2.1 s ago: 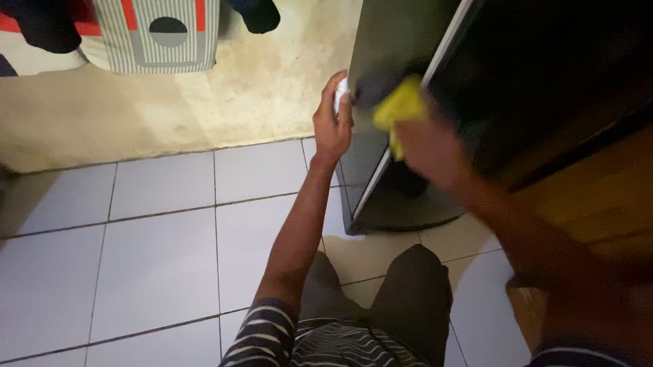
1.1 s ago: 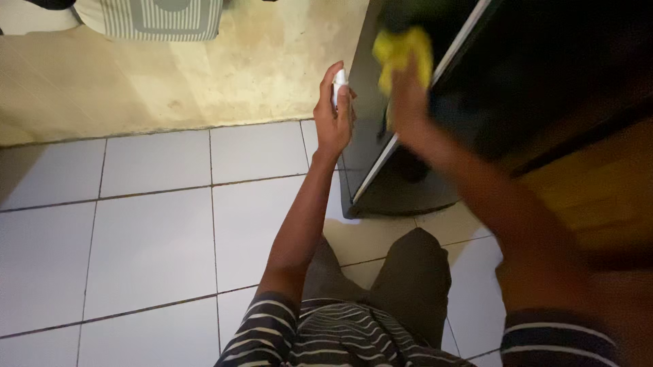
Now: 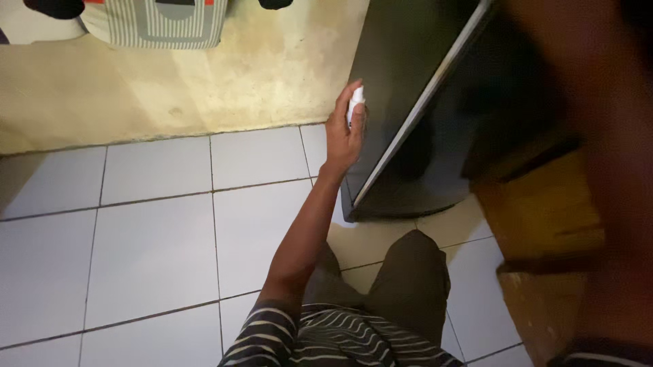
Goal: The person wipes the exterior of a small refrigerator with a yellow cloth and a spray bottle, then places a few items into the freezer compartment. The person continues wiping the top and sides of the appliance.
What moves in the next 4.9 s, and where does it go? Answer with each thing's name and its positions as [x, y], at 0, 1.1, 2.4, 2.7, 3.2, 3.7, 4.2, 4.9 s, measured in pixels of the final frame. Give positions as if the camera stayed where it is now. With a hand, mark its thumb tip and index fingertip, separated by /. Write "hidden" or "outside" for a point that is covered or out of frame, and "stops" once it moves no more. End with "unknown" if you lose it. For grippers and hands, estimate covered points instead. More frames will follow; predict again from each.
yellow and gray cleaning cloth: hidden [453, 56] [379, 184] [415, 80] [378, 176] [386, 146] [391, 175] [375, 180]
small white spray bottle: [356, 105] [390, 59] [345, 114] [348, 116] [335, 150] [350, 152] [381, 129] [337, 156]
left hand: [360, 106]/[359, 84] [395, 57]/[390, 28] [349, 113]/[348, 88] [352, 117]/[351, 93] [341, 151]/[341, 135] [355, 153]/[354, 139] [386, 127]/[382, 118] [340, 156]/[338, 143]
right hand: [462, 47]/[470, 30] [448, 94]/[444, 69] [378, 188]/[380, 170] [426, 110]/[430, 95] [386, 168]/[389, 155] [375, 186]/[380, 173] [387, 182]/[393, 168] [384, 141]/[389, 126]

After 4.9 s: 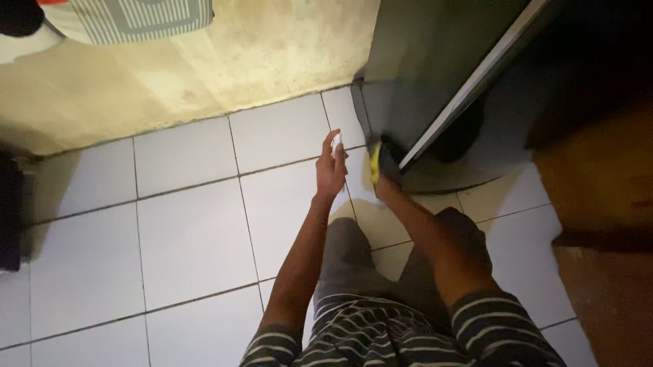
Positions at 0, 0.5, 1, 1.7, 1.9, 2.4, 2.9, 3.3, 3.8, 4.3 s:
yellow and gray cleaning cloth: [383, 161] [346, 169] [392, 101] [419, 154] [426, 167] [467, 107] [383, 196] [388, 92] [460, 147] [354, 167]
small white spray bottle: [337, 147] [301, 164] [287, 151] [278, 120] [298, 137] [319, 176] [321, 176] [288, 159] [334, 194] [310, 158]
left hand: [340, 146]/[337, 131] [305, 165]/[305, 148] [289, 150]/[287, 123] [283, 125]/[278, 87] [301, 138]/[298, 109] [322, 174]/[324, 152] [325, 176]/[330, 158] [295, 165]/[292, 141] [340, 189]/[347, 171] [310, 159]/[309, 135]
right hand: [387, 118]/[391, 100] [355, 183]/[354, 169] [356, 105]/[347, 69] unknown

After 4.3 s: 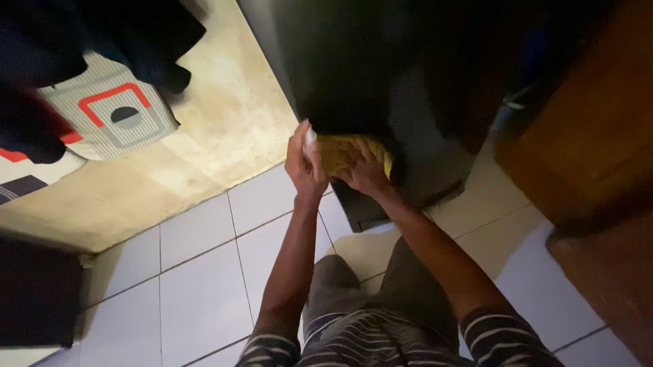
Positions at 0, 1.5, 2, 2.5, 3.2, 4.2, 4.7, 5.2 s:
yellow and gray cleaning cloth: [355, 155] [363, 163] [252, 38] outside [355, 92] [471, 164] [532, 105] [466, 155]
small white spray bottle: [309, 142] [252, 104] [209, 133] [218, 128] [259, 164] [402, 165] [420, 192] [373, 261]
left hand: [310, 142]/[303, 123] [255, 104]/[243, 84] [209, 128]/[193, 110] [218, 124]/[206, 105] [262, 157]/[254, 140] [406, 157]/[409, 139] [423, 185]/[423, 167] [374, 264]/[363, 244]
right hand: [334, 165]/[331, 139] [329, 169]/[332, 146] [232, 76]/[219, 21] [234, 14]/outside [321, 98]/[336, 61] [459, 152]/[476, 136] [476, 119]/[488, 99] [411, 189]/[406, 175]

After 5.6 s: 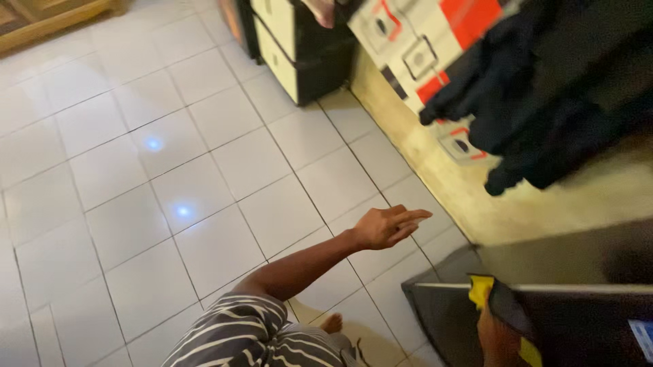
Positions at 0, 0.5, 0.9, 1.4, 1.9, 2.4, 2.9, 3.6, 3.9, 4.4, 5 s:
yellow and gray cleaning cloth: [504, 318] [449, 289] [540, 286] [529, 235] [382, 150] [309, 56] outside outside outside outside outside
small white spray bottle: [505, 262] [477, 241] [454, 224] [486, 187] [312, 116] [206, 38] outside outside outside outside outside
left hand: [414, 229]/[427, 213] [369, 203]/[379, 188] [456, 228]/[472, 216] [492, 190]/[502, 174] [324, 116]/[320, 95] [219, 44]/[210, 20] outside outside outside outside outside
right hand: [481, 311]/[489, 288] [471, 281]/[472, 281] [572, 318]/[563, 288] [552, 249]/[539, 226] [420, 134]/[404, 123] [332, 39]/[320, 30] outside outside outside outside outside

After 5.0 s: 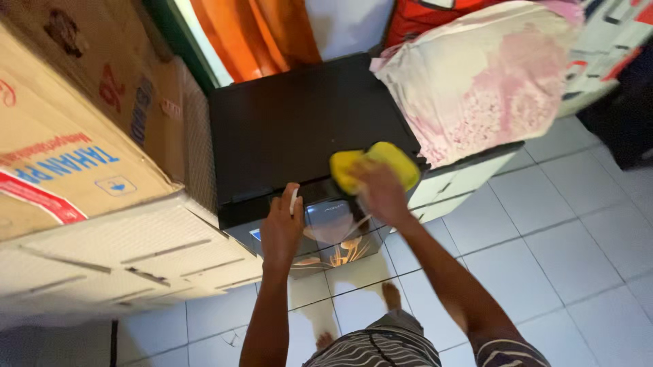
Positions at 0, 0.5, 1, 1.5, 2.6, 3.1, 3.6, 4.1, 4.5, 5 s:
yellow and gray cleaning cloth: [374, 169] [378, 175] [303, 201] [264, 203] [401, 175] [439, 161] [405, 183] [345, 159] [341, 150] [368, 139]
small white spray bottle: [294, 201] [299, 207] [249, 231] [217, 242] [250, 223] [319, 170] [319, 160] [245, 156] [231, 147] [243, 144]
left hand: [299, 199]/[293, 186] [306, 204]/[298, 185] [251, 237]/[240, 212] [225, 243]/[208, 222] [255, 229]/[246, 203] [322, 180]/[322, 152] [321, 168]/[322, 145] [253, 157]/[242, 131] [241, 151]/[229, 125] [252, 150]/[242, 125]
right hand: [356, 185]/[349, 169] [363, 192]/[357, 173] [287, 223]/[273, 202] [249, 232]/[239, 213] [361, 172]/[367, 159] [409, 160]/[410, 145] [377, 183]/[372, 167] [332, 166]/[320, 154] [321, 159]/[313, 146] [343, 142]/[339, 131]

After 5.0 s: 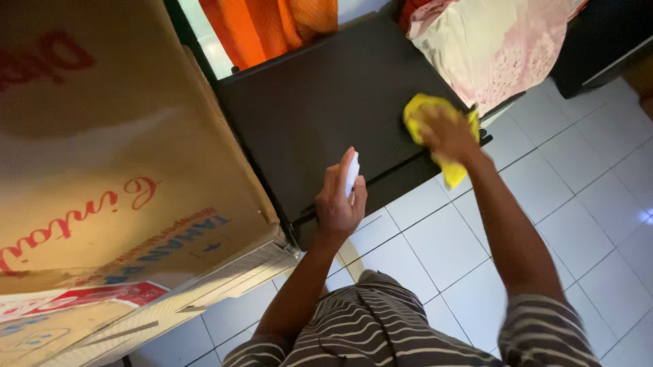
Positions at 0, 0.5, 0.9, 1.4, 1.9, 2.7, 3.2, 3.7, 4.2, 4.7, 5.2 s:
yellow and gray cleaning cloth: [442, 135] [444, 117] [453, 105] [443, 100] [460, 141] [435, 94] [428, 110] [421, 115] [439, 75] [424, 77] [454, 57]
small white spray bottle: [351, 173] [357, 174] [371, 161] [402, 118] [394, 110] [399, 114] [400, 110] [403, 114] [402, 114] [401, 118] [412, 55]
left hand: [359, 178]/[349, 151] [367, 177]/[355, 150] [377, 163]/[369, 131] [407, 128]/[403, 96] [402, 113]/[397, 91] [406, 120]/[400, 90] [409, 116]/[403, 85] [412, 115]/[405, 83] [409, 117]/[402, 86] [407, 122]/[399, 92] [413, 66]/[412, 38]
right hand: [413, 140]/[403, 126] [402, 130]/[394, 115] [422, 112]/[410, 93] [431, 109]/[420, 95] [442, 160]/[423, 146] [411, 112]/[400, 95] [405, 127]/[388, 111] [403, 105]/[395, 85] [402, 102]/[391, 83] [396, 102]/[385, 80] [437, 71]/[428, 52]

